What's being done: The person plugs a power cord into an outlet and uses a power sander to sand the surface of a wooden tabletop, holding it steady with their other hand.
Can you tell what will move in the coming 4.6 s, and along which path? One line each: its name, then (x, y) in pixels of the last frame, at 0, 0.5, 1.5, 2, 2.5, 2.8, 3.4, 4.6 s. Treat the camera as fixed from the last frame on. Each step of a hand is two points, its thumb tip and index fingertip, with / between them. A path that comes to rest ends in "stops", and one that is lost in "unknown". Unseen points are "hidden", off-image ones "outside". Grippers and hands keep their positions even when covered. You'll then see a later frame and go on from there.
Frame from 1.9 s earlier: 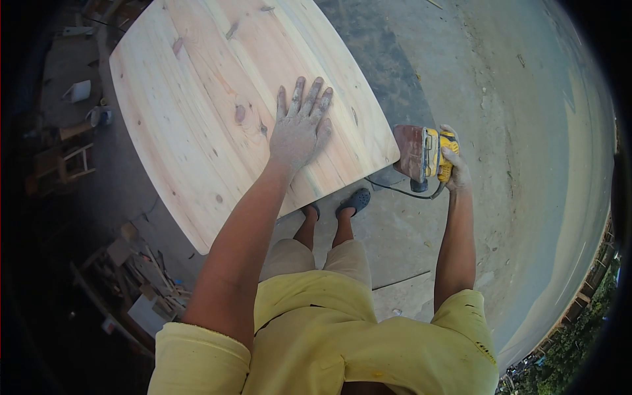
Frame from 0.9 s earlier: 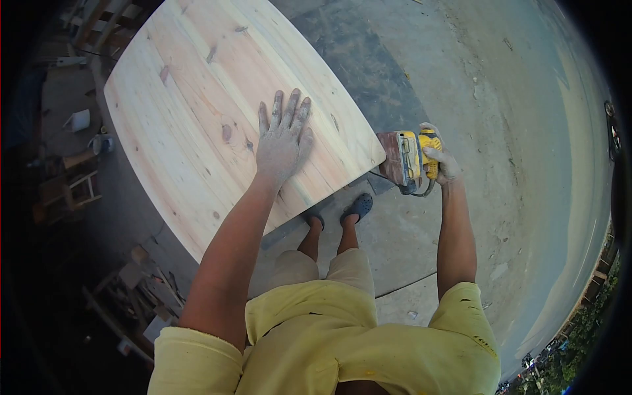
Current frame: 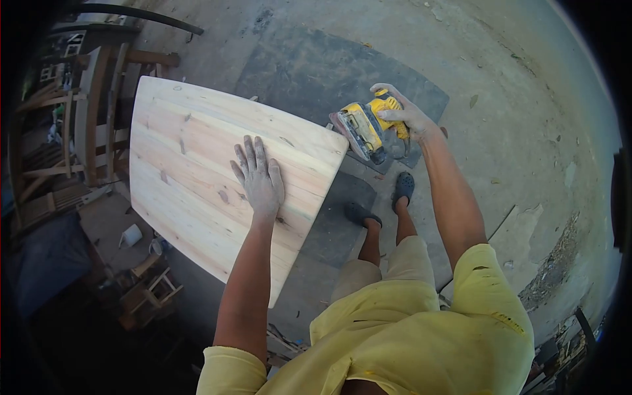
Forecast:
yellow and black power sander: (371, 126) (364, 202) (367, 156) (331, 170) (257, 135) (259, 184) (241, 118) (312, 99)
black power cord: hidden hidden (343, 216) (357, 181) (337, 257) (301, 286) (247, 223) (267, 249)
left hand: (271, 161)/(256, 138) (287, 155)/(269, 131) (272, 212)/(246, 202) (399, 193)/(385, 178) (337, 289)/(336, 290) (267, 339)/(268, 341) (209, 246)/(211, 246) (287, 218)/(272, 210)
right hand: (375, 118)/(370, 94) (365, 216)/(388, 194) (376, 160)/(391, 124) (339, 183)/(319, 141) (261, 136)/(240, 111) (239, 206)/(219, 194) (246, 109)/(213, 96) (308, 91)/(306, 67)

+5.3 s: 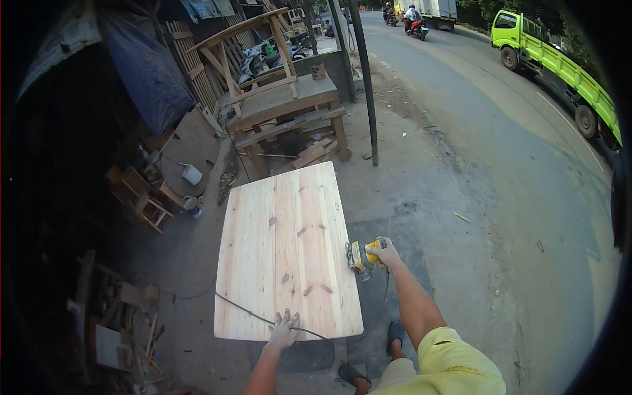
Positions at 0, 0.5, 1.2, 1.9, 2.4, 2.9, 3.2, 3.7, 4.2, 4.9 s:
yellow and black power sander: (363, 255) (367, 313) (366, 267) (334, 276) (342, 270) (368, 328) (370, 280) (354, 249) (364, 250) (368, 255)
black power cord: (275, 323) (277, 325) hidden hidden (292, 326) (290, 327) (294, 303) (305, 284) (321, 276) (292, 272)
right hand: (366, 250)/(379, 238) (369, 316)/(384, 293) (365, 267)/(382, 246) (341, 276)/(336, 256) (348, 268)/(346, 247) (371, 335)/(382, 310) (373, 281)/(386, 262) (358, 255)/(352, 231) (369, 244)/(376, 238) (368, 253)/(379, 247)

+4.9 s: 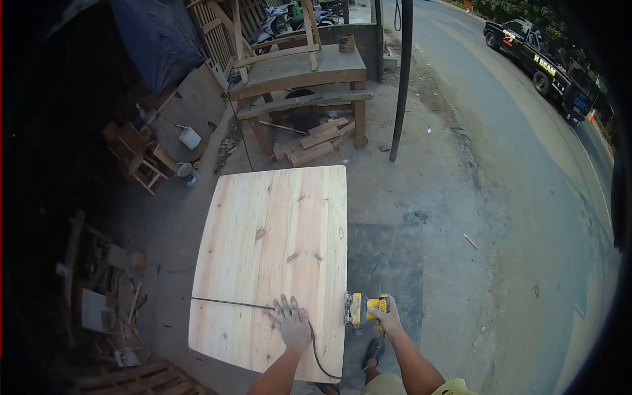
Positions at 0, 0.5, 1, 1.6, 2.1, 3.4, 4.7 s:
yellow and black power sander: (365, 308) (338, 298) (364, 266) (341, 283) (352, 230) (359, 193) (349, 202)
black power cord: (274, 309) (275, 309) (274, 308) (273, 308) (276, 307) (322, 257) (321, 255)
left hand: (302, 310)/(291, 297) (301, 311)/(292, 297) (301, 310)/(291, 297) (302, 309)/(291, 297) (303, 310)/(292, 296) (310, 241)/(298, 233) (309, 240)/(298, 234)
right hand: (366, 310)/(380, 297) (340, 311)/(352, 280) (365, 268)/(384, 252) (345, 291)/(356, 262) (356, 234)/(369, 209) (362, 193)/(374, 182) (359, 210)/(348, 190)

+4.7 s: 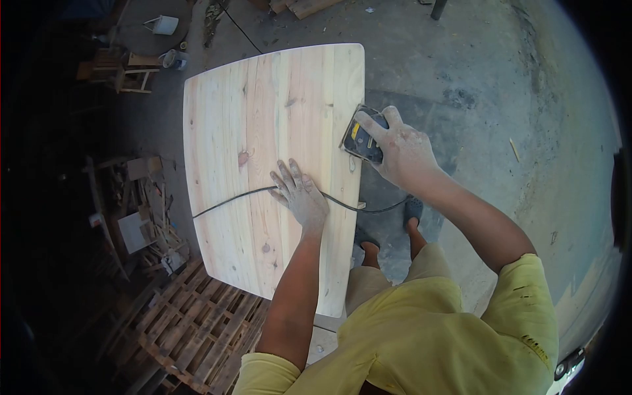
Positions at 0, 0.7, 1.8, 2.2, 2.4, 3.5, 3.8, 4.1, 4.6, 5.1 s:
yellow and black power sander: (363, 136) (383, 137) (385, 52) (389, 97) (382, 54) (385, 176) (372, 260) (362, 307) (383, 201) (389, 53)
black power cord: (322, 194) (321, 194) (324, 187) (323, 188) (323, 189) (324, 198) (321, 225) (312, 270) (316, 201) (317, 146)
right hand: (380, 152)/(362, 113) (387, 143)/(409, 115) (394, 48)/(408, 35) (396, 91)/(406, 84) (389, 54)/(412, 36) (399, 170)/(391, 171) (384, 255)/(378, 255) (372, 302)/(369, 297) (398, 200)/(390, 196) (401, 51)/(402, 44)

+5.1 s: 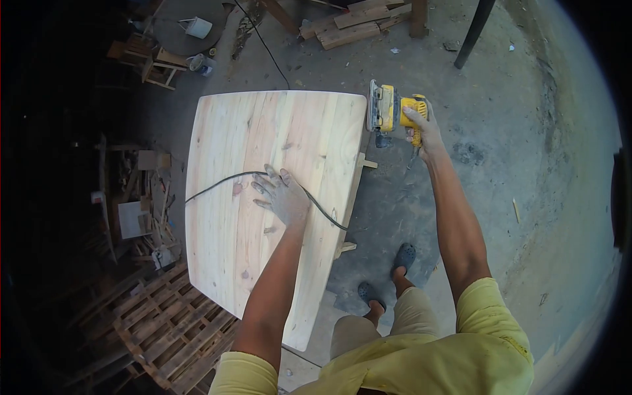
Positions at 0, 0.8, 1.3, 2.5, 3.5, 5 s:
yellow and black power sander: (393, 110) (295, 73) (285, 87) (255, 83) (324, 73) (349, 72)
black power cord: (306, 193) (293, 173) (314, 166) (271, 162) (271, 161) (326, 160)
left hand: (283, 172)/(265, 167) (281, 173)/(265, 165) (292, 161)/(269, 163) (300, 158)/(275, 157) stops
right hand: (404, 110)/(409, 100) (292, 72)/(281, 48) (297, 88)/(266, 74) (254, 81)/(233, 63) (310, 63)/(313, 53) (346, 66)/(334, 52)

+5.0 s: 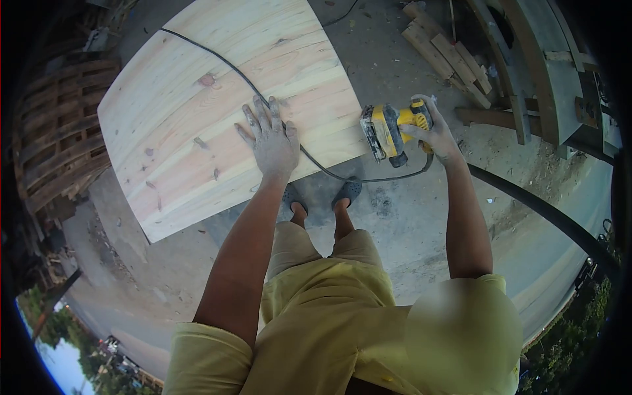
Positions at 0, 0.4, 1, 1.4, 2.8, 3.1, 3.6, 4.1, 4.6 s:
yellow and black power sander: (394, 129) (401, 155) (387, 169) (386, 160) (376, 171) (392, 138) (367, 166) (393, 152) (394, 169)
black power cord: (298, 147) (262, 99) (265, 100) (298, 149) hidden (294, 146) stops
right hand: (399, 129)/(410, 101) (409, 161)/(422, 135) (388, 176)/(417, 169) (402, 166)/(403, 156) (387, 179)/(394, 172) (409, 133)/(412, 115) (381, 171)/(373, 161) (400, 154)/(423, 137) (391, 176)/(423, 164)

